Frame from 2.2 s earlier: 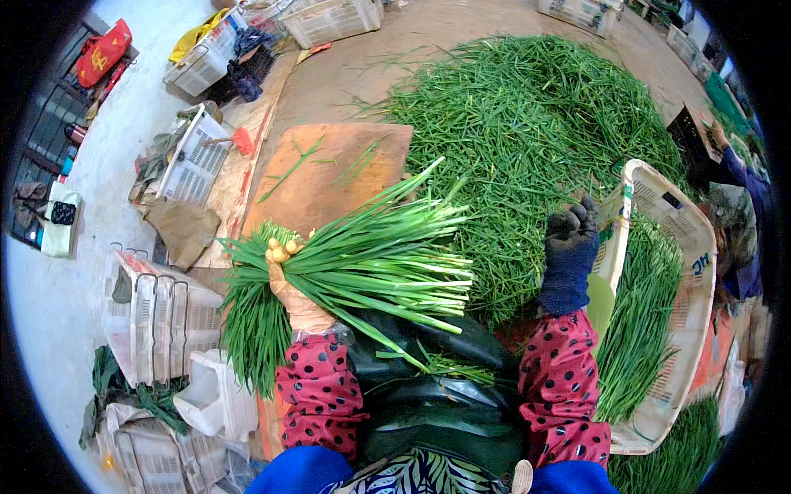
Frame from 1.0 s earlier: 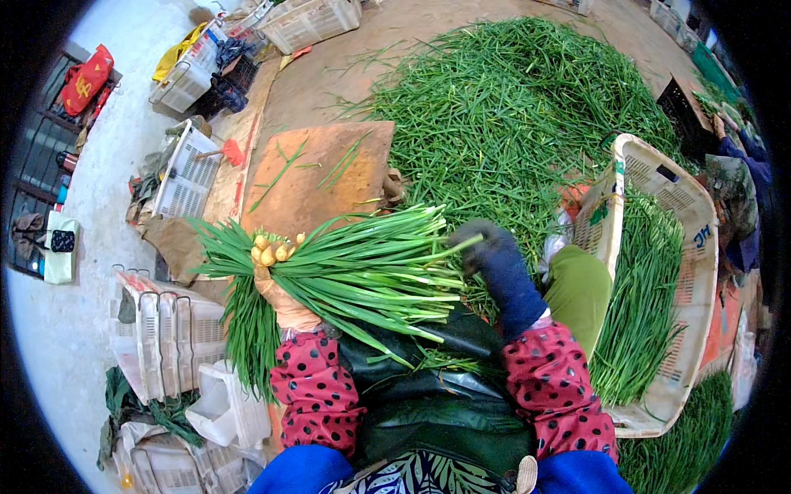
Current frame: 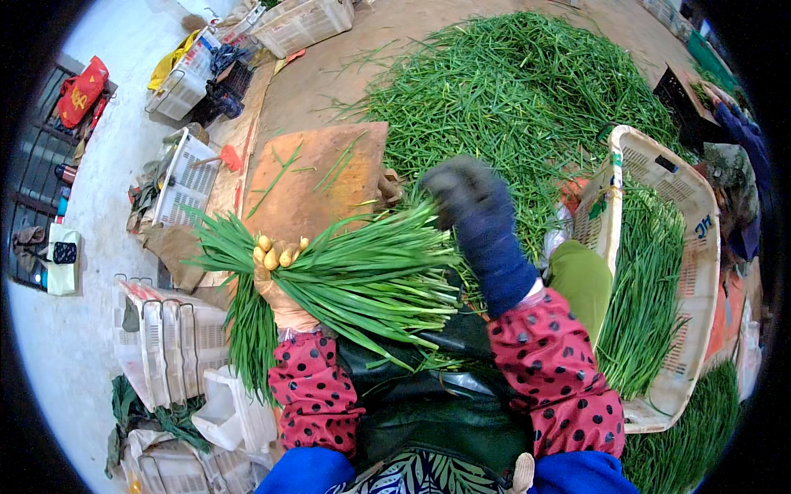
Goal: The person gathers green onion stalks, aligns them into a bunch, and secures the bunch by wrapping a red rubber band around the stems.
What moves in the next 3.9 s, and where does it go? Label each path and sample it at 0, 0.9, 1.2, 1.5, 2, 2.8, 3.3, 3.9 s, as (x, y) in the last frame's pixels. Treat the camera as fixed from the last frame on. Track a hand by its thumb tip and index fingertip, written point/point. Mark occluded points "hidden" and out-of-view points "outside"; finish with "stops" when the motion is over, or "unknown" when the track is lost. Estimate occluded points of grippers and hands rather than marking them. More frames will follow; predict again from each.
bunch of green onion stalks: (336, 272) (333, 276) (335, 276) (332, 275) (336, 274) (335, 273) (306, 255) (287, 215)
left hand: (257, 252)/(265, 245) (255, 257)/(261, 249) (252, 260)/(258, 251) (253, 257)/(259, 249) (252, 254)/(259, 243) (254, 246)/(264, 241) (201, 225)/(202, 215) (164, 188)/(166, 181)
right hand: (446, 187)/(440, 179) (481, 238)/(465, 242) (469, 276)/(470, 260) (427, 287)/(425, 268) (432, 272)/(431, 267) (425, 292)/(427, 285) (472, 266)/(466, 232) (426, 273)/(416, 247)

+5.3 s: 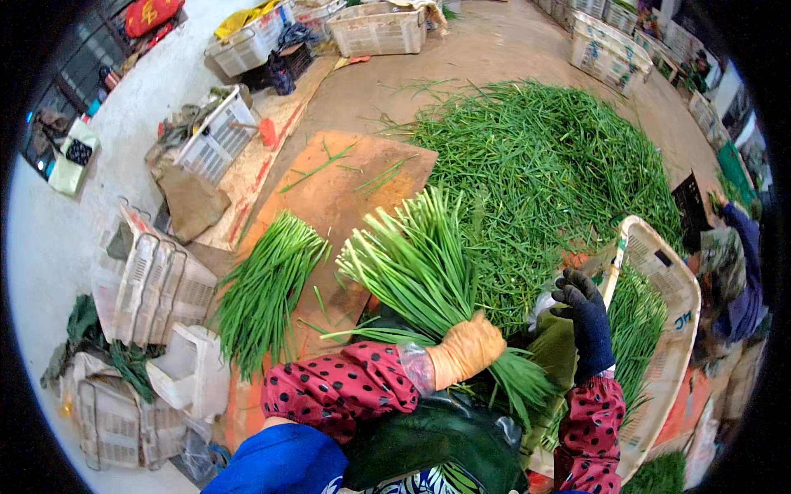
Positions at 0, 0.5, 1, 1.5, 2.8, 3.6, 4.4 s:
bunch of green onion stalks: (433, 290) (443, 306) (455, 316) (453, 309) (447, 305) (438, 308) (445, 315)
left hand: (489, 345)/(487, 342) (487, 358)/(486, 351) (492, 364)/(488, 358) (491, 365)/(486, 361) (485, 365)/(480, 361) (480, 367)/(479, 364) (486, 374)/(484, 371)
right hand: (564, 287)/(563, 271) (402, 222)/(397, 174) (428, 199)/(428, 191) (441, 276)/(440, 248) (542, 147)/(547, 110) (470, 214)/(453, 186) (459, 229)/(457, 209)

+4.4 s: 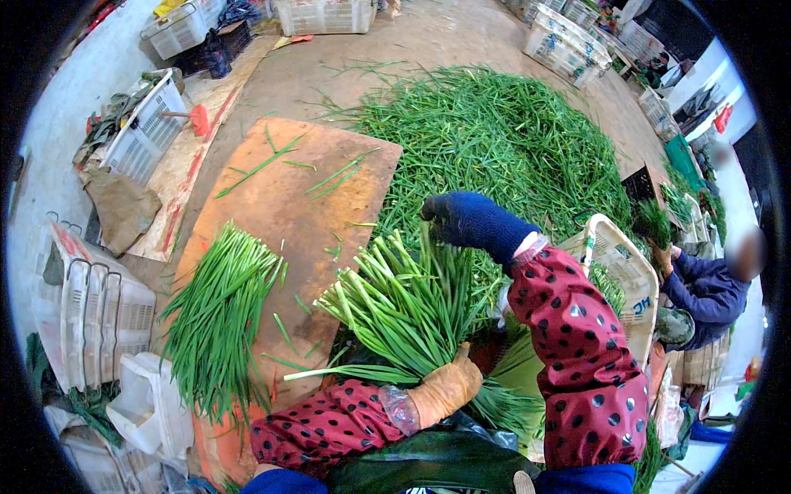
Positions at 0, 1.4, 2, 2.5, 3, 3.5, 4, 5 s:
bunch of green onion stalks: (417, 327) (428, 316) (509, 198) (275, 95) (311, 42) (243, 58) (419, 223) (322, 274)
left hand: (469, 382)/(466, 379) (468, 377)/(460, 370) (600, 197)/(585, 177) unknown
right hand: (432, 239)/(427, 215) (434, 290)/(426, 283) (594, 226)/(549, 129) (424, 271)/(418, 266) (351, 262)/(346, 247) (428, 251)/(450, 121) (425, 243)/(403, 225) (351, 273)/(347, 272)

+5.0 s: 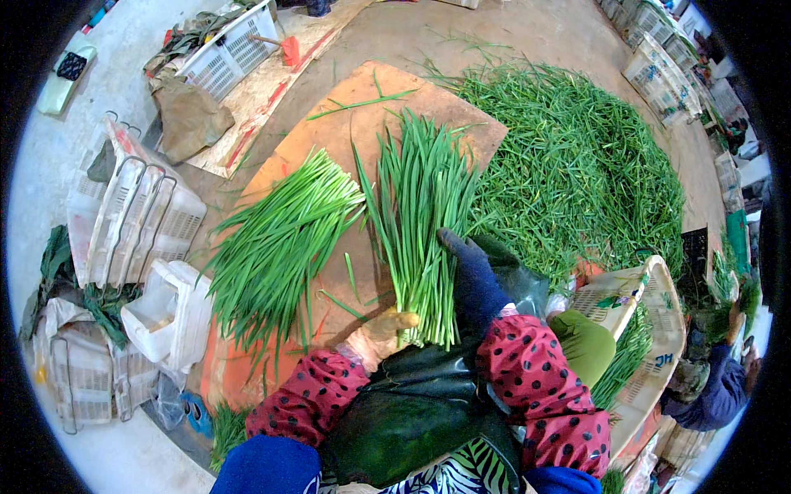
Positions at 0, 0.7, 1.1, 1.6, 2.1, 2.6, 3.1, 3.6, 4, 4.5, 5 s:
bunch of green onion stalks: (418, 228) (419, 222) (418, 211) (463, 144) (517, 146) (522, 213) (503, 212) (471, 172) (475, 201) (487, 211) (481, 226)
left hand: (414, 320)/(440, 306) (420, 310)/(442, 294) (433, 306)/(447, 287) (458, 237)/(464, 243) (476, 302)/(483, 258) (425, 269)/(445, 216) (429, 278)/(428, 229) (442, 321)/(454, 298) (436, 346)/(455, 312) (446, 359)/(456, 336) (439, 367)/(452, 341)
right hand: (447, 236)/(439, 234) (424, 287)/(421, 269) (414, 305)/(461, 255) (524, 282)/(547, 248) (495, 333)/(542, 290) (511, 322)/(521, 296) (455, 414)/(445, 398) (511, 331)/(561, 269) (494, 333)/(519, 296) (630, 243)/(639, 198) (561, 318)/(548, 255)

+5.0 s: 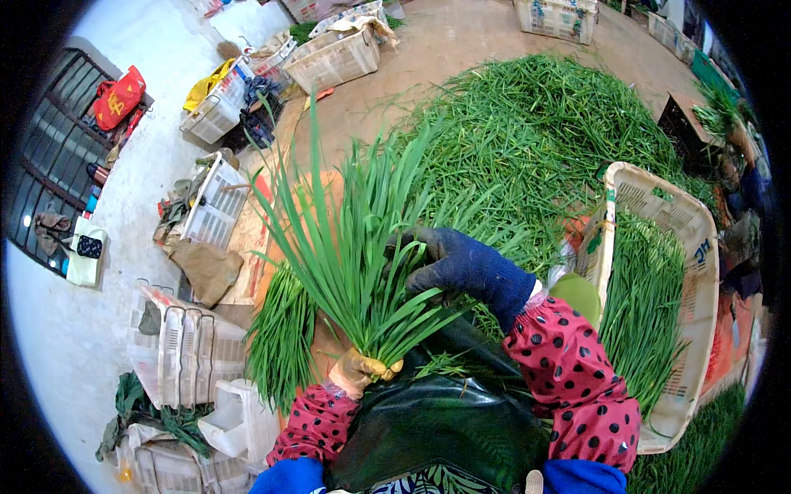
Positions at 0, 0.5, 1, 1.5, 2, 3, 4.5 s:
bunch of green onion stalks: (367, 257) (373, 249) (375, 262) (376, 257) (377, 264) (370, 237) (400, 273)
left hand: (382, 369)/(397, 348) (394, 351)/(404, 328) (384, 369)/(395, 342) (382, 365)/(400, 342) (395, 376)/(403, 359) (381, 350)/(388, 332) (354, 342)/(372, 303)
right hand: (412, 289)/(392, 250) (421, 270)/(419, 256) (487, 158)/(487, 135) (447, 217)/(441, 195) (465, 246)/(430, 203) (528, 118)/(519, 109) (488, 230)/(476, 240)

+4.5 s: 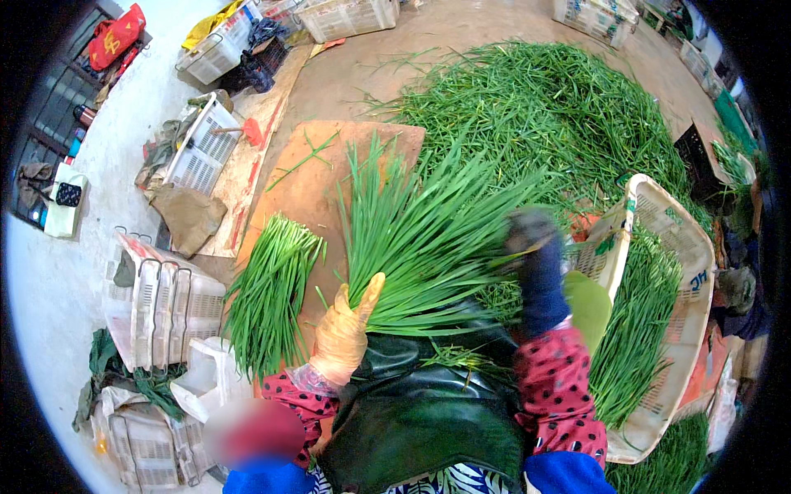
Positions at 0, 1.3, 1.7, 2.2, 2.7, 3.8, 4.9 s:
bunch of green onion stalks: (414, 247) (426, 257) (439, 253) (439, 250) (433, 249) (393, 163) (232, 296)
left hand: (351, 318)/(380, 278) (363, 325)/(400, 287) (359, 318)/(389, 279) (354, 317)/(381, 277) (349, 319)/(364, 276) (372, 260)/(336, 203) (314, 313)/(294, 281)
right hand: (524, 218)/(507, 225) (543, 80)/(530, 74) (616, 187)/(623, 162) (547, 271)/(538, 251) (591, 239)/(592, 217) (577, 266)/(567, 242) (271, 260)/(234, 237)

